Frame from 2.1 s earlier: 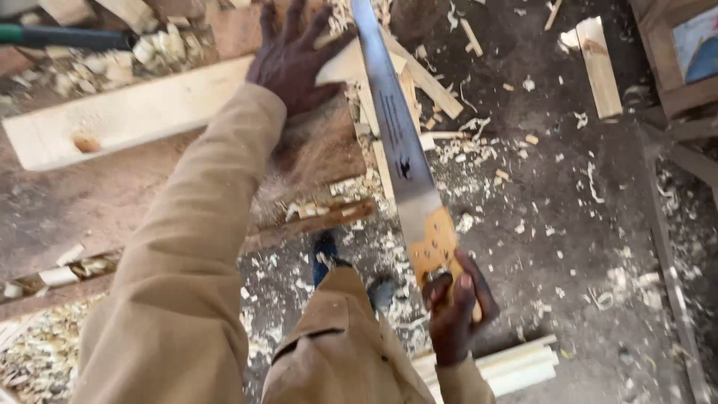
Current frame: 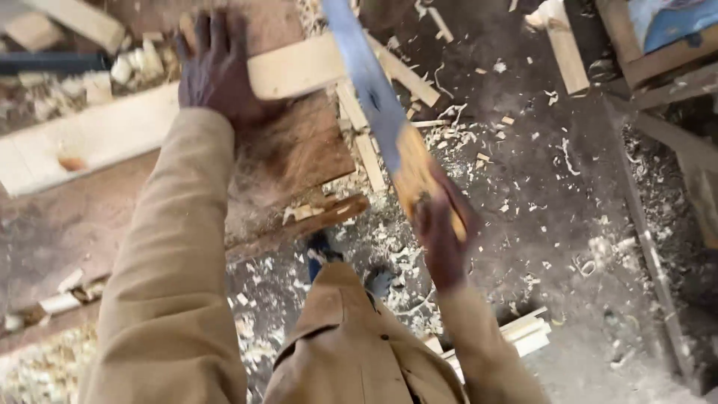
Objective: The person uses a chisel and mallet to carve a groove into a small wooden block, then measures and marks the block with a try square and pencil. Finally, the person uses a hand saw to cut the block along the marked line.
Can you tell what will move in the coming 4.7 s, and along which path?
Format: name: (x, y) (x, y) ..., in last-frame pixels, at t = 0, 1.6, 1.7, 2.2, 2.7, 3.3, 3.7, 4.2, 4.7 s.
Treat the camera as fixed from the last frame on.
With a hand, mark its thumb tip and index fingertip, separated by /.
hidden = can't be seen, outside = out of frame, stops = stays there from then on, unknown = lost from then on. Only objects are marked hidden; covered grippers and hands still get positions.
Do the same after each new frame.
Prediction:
hand saw with wooden handle: (379, 101) (358, 93) (381, 157) (343, 32) (349, 21) (378, 122) (477, 112) (479, 203) (453, 203)
pale wooden plank with knot and marked lines: (185, 112) (164, 123) (154, 118) (163, 113) (150, 115) (163, 125) (187, 122) (137, 175) (143, 188)
left hand: (292, 108)/(240, 18) (284, 108)/(235, 23) (283, 110)/(236, 34) (293, 108)/(239, 18) (293, 109)/(238, 16) (295, 109)/(240, 21) (289, 117)/(242, 60) (81, 146)/(69, 175) (249, 159)/(245, 156)
right hand: (438, 204)/(433, 179) (418, 192)/(413, 171) (435, 249)/(436, 232) (402, 122)/(393, 99) (428, 146)/(414, 123) (443, 210)/(434, 196) (519, 252)/(512, 219) (512, 271)/(512, 251) (493, 277)/(492, 255)

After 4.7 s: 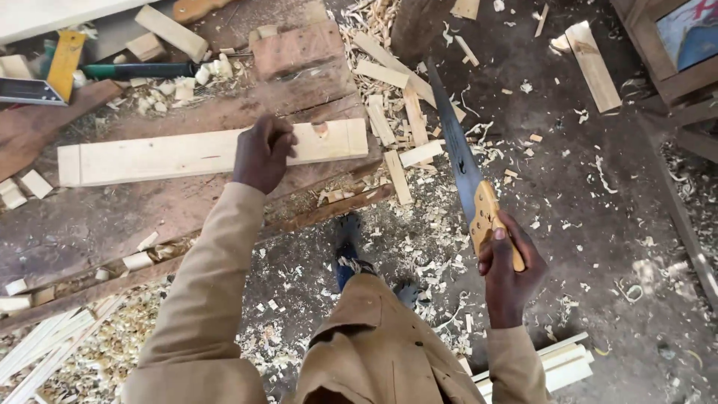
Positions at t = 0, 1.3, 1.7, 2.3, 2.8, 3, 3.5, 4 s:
hand saw with wooden handle: (464, 168) (439, 181) (435, 191) (439, 157) (418, 129) (424, 134) (419, 128) (421, 138)
pale wooden plank with knot and marked lines: (213, 153) (199, 152) (199, 152) (235, 119) (250, 97) (259, 95) (264, 93) (254, 96)
right hand: (502, 232)/(502, 215) (469, 231)/(466, 215) (467, 239)/(464, 222) (474, 228)/(471, 211) (484, 213)/(467, 197) (490, 225)/(484, 215) (482, 213)/(466, 197) (480, 221)/(466, 206)

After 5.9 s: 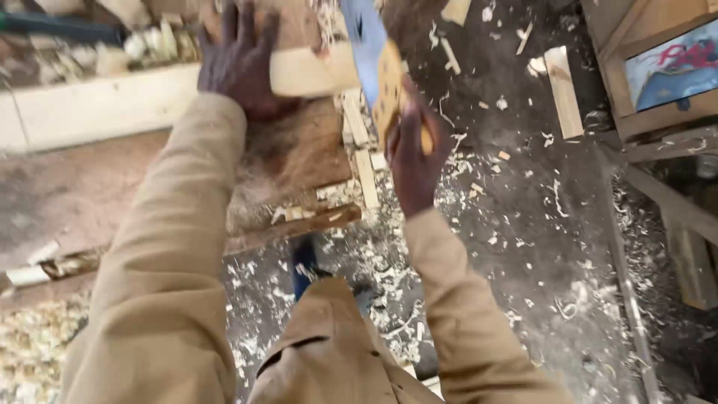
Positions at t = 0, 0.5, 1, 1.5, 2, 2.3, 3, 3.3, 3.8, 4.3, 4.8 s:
hand saw with wooden handle: (365, 34) (353, 5) (385, 138) (397, 214) (379, 147) (385, 142) (443, 240) (489, 273) (458, 271) (418, 195) (398, 177)
pale wooden plank with knot and marked lines: (179, 97) (146, 61) (179, 88) (160, 85) (154, 92) (175, 81) (172, 91) (183, 88) (196, 138) (168, 98) (186, 83)
left hand: (296, 89)/outside (287, 81)/outside (295, 89)/outside (294, 95)/outside (288, 91)/outside (294, 91)/outside (294, 91)/(256, 1) (298, 99)/(266, 55) (300, 145)/(279, 88) (295, 102)/(285, 9) (320, 88)/(332, 18)
right hand: (411, 107)/(406, 80) (394, 124)/(387, 110) (430, 226)/(423, 209) (439, 317)/(440, 297) (422, 237)/(424, 217) (429, 230)/(415, 231) (511, 355)/(505, 323) (505, 366)/(511, 336) (488, 366)/(493, 329) (481, 327)/(470, 281) (457, 298)/(445, 267)

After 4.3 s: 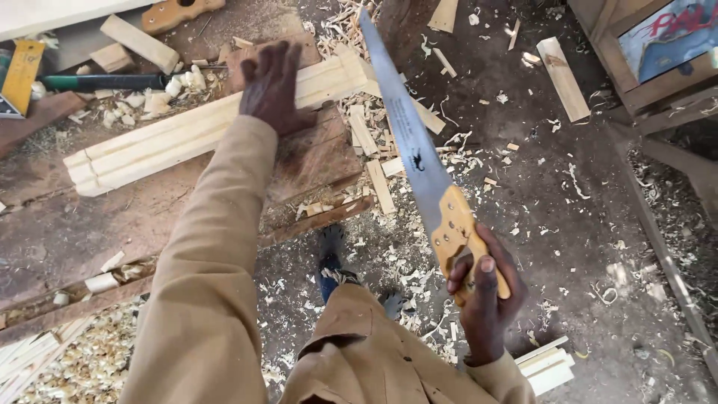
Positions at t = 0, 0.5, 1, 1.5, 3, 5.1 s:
hand saw with wooden handle: (420, 163) (406, 159) (396, 133) (398, 133) (385, 105) (352, 51)
pale wooden plank with knot and marked lines: (219, 126) (231, 113) (227, 112) (229, 113) hidden (207, 115)
left hand: (315, 117)/(300, 44) (335, 103)/(337, 45) (335, 102)/(337, 49) (339, 96)/(342, 47) unknown
right hand: (488, 262)/(476, 231) (470, 253)/(458, 231) (456, 220)/(443, 199) (458, 213)/(443, 192) (436, 169)/(427, 151) (395, 116)/(395, 96)

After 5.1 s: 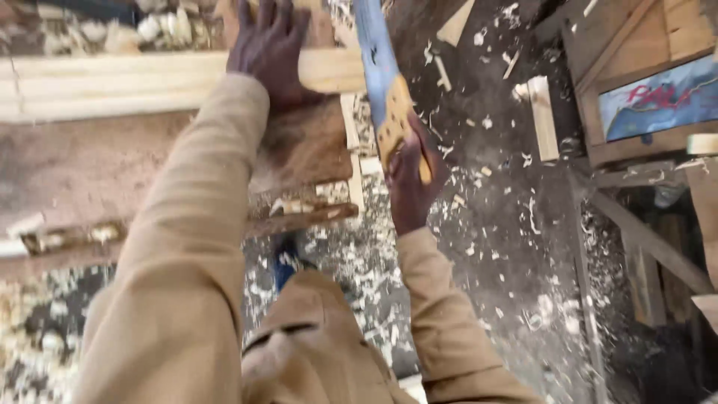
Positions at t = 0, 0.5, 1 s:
hand saw with wooden handle: (379, 58) (382, 64) (397, 191)
right hand: (411, 143)/(413, 118) (414, 137)/(410, 118) (443, 293)/(436, 278)

